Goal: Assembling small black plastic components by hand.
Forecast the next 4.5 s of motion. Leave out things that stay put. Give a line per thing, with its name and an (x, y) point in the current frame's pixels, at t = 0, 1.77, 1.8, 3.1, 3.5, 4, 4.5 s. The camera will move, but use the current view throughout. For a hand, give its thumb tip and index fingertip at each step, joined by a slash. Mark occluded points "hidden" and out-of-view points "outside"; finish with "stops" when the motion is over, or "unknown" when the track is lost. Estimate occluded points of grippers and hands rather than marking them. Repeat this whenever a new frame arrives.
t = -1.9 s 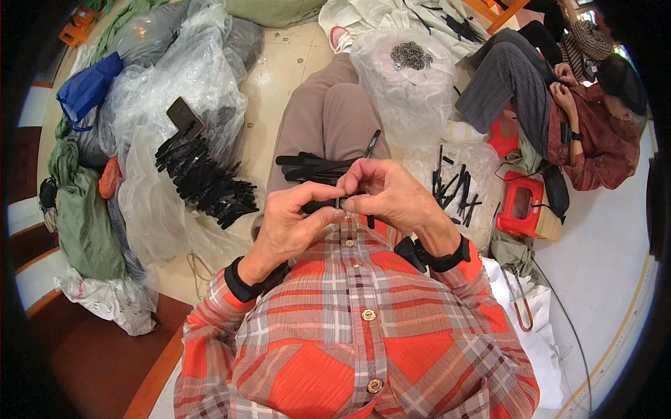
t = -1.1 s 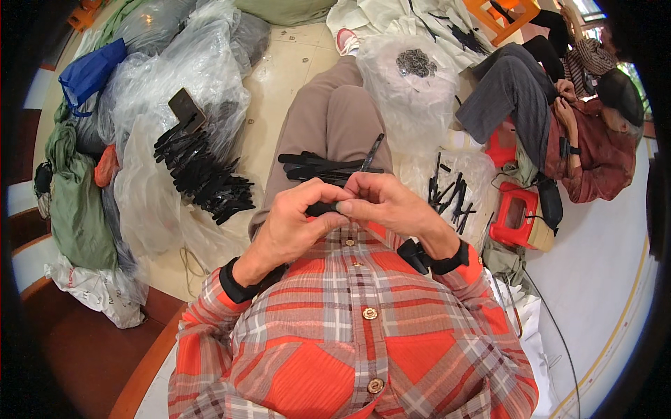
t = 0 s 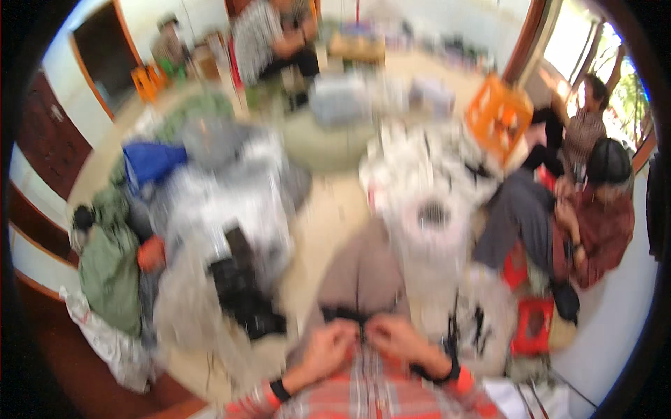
black strap with metal buckle: (362, 330) (224, 263) (236, 262) hidden hidden hidden hidden
black strap: (387, 302) (387, 302) (387, 302) (387, 302) (387, 302) (375, 324) (378, 311)
small metal buckle: hidden hidden hidden hidden (390, 250) (291, 291) (341, 304)
left hand: (352, 333)/(354, 329) (230, 270)/(230, 273) (237, 271)/(239, 275) (269, 294)/(273, 298) (368, 256)/(379, 255) (295, 295)/(294, 280) (337, 311)/(336, 296)
right hand: (370, 335)/(369, 328) (429, 277)/(427, 287) (436, 273)/(433, 282) (435, 227)/(437, 227) (397, 252)/(397, 243) (389, 310)/(380, 308) (382, 319)/(378, 308)

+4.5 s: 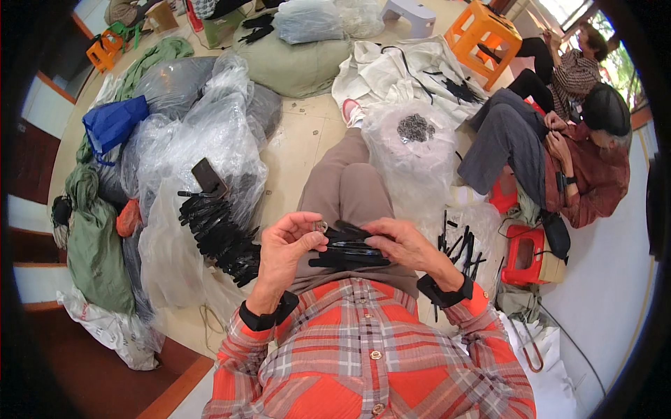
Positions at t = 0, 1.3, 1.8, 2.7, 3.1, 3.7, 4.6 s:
black strap: (365, 234) (352, 255) (342, 266) (343, 306) (340, 307) (340, 296) (347, 271)
small metal buckle: (322, 226) (337, 252) (346, 266) (352, 307) (351, 307) (351, 295) (346, 272)
left hand: (319, 235)/(316, 218) (334, 258)/(336, 243) (341, 274)/(342, 257) (347, 313)/(348, 298) (346, 315)/(347, 301) (348, 303)/(347, 291) (343, 278)/(342, 270)
right hand: (371, 243)/(365, 230) (366, 256)/(358, 254) (363, 270)/(358, 273) (356, 307)/(355, 311) (357, 309)/(357, 312) (354, 300)/(353, 305) (357, 259)/(357, 280)

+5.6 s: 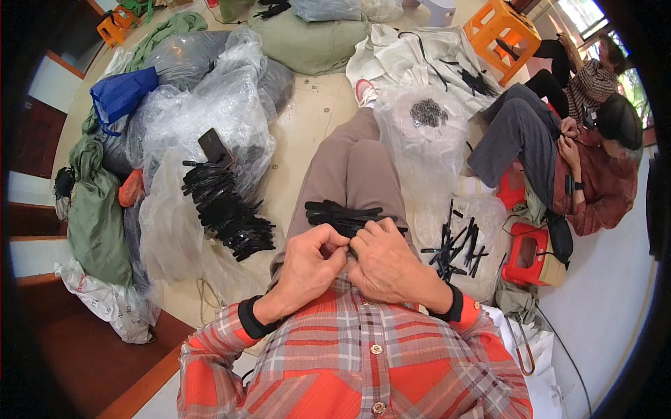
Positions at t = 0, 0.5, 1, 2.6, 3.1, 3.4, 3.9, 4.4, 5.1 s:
black strap: (349, 249) (347, 237) (348, 250) (345, 257) (345, 255) (359, 255) (339, 245) (232, 160) hidden
small metal buckle: hidden hidden hidden (355, 255) (355, 257) (351, 254) (339, 245) (232, 160) hidden
left hand: (342, 246)/(342, 242) (337, 239)/(343, 229) (341, 254)/(347, 241) (353, 266)/(353, 251) (354, 267)/(355, 244) (345, 254)/(351, 246) (333, 253)/(330, 240) (220, 164)/(223, 159) (219, 188)/(220, 187)
right hand: (349, 261)/(360, 254) (352, 241)/(356, 228) (349, 252)/(355, 262) (360, 257)/(362, 241) (357, 260)/(359, 256) (355, 265)/(360, 255) (346, 248)/(349, 242) (368, 200)/(369, 204) (414, 129)/(417, 127)

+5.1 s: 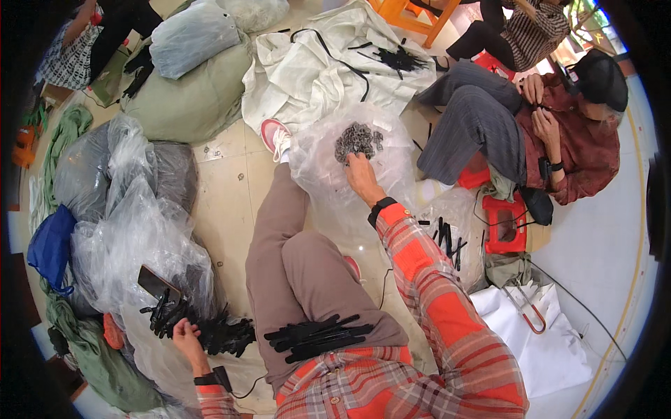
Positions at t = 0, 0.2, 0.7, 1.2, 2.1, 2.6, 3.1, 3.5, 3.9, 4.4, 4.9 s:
black strap: hidden hidden hidden (309, 339) (328, 369) (318, 381) (326, 412) outside outside outside (325, 403)
small metal buckle: hidden (353, 160) (327, 279) (248, 356) (297, 373) (324, 380) (336, 411) (347, 418) (349, 418) outside (329, 402)
left hand: (185, 323)/(186, 320) (195, 311)/(195, 308) (317, 307)/(309, 292) (242, 361)/(237, 345) (294, 381)/(290, 366) (321, 387)/(318, 375) (330, 416)/(326, 407) outside/(341, 416) outside/(344, 414) outside/(343, 414) (332, 404)/(323, 394)
right hand: (347, 168)/(350, 163) (355, 164)/(358, 157) (337, 280)/(325, 268) (319, 338)/(316, 332) (336, 375)/(330, 364) (332, 382)/(326, 376) (348, 415)/(343, 411) outside outside outside (335, 412)/(338, 397)

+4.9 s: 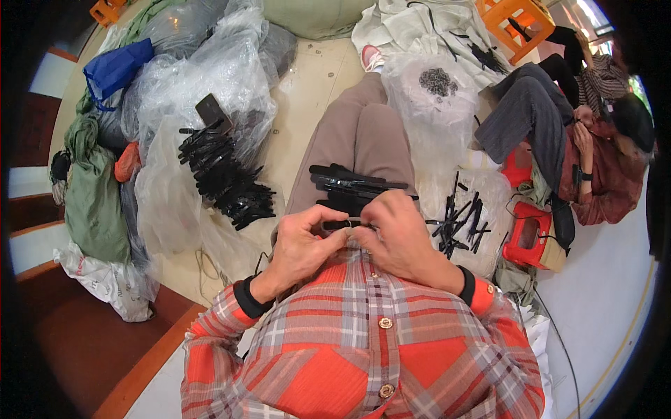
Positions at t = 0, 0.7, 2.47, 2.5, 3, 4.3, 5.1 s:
black strap: (344, 223) (363, 208) (369, 201) (369, 201) (353, 208) (351, 209) (346, 206)
small metal buckle: (350, 222) hidden (358, 207) (358, 207) hidden hidden hidden
left hand: (349, 233)/(345, 218) (354, 217)/(355, 205) (352, 207)/(357, 200) (352, 207)/(357, 200) (345, 201)/(350, 195) (354, 223)/(355, 200) (357, 216)/(352, 201)
right hand: (356, 227)/(365, 215) (376, 195)/(367, 218) (369, 201)/(366, 213) (369, 201)/(367, 214) (360, 218)/(361, 207) (362, 216)/(361, 217) (361, 203)/(362, 206)

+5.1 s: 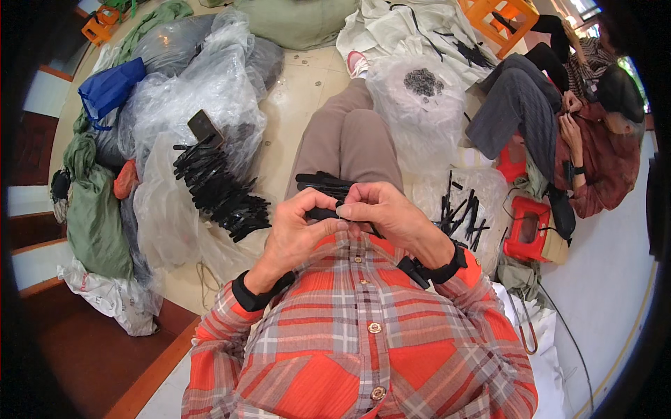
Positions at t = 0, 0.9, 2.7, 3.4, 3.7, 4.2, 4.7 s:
black strap: (329, 214) (330, 212) (201, 155) hidden hidden hidden hidden
small metal buckle: hidden hidden hidden (427, 106) (384, 110) (309, 163) (303, 166)
left hand: (341, 223)/(336, 209) (338, 226)/(337, 208) (198, 157)/(197, 161) (222, 163)/(224, 161) (346, 120)/(347, 103) (306, 171)/(307, 153) (290, 168)/(303, 157)
right hand: (343, 210)/(345, 213) (341, 211)/(347, 210) (358, 150)/(357, 159) (428, 106)/(432, 104) (389, 111)/(392, 101) (347, 189)/(345, 181) (349, 180)/(351, 176)

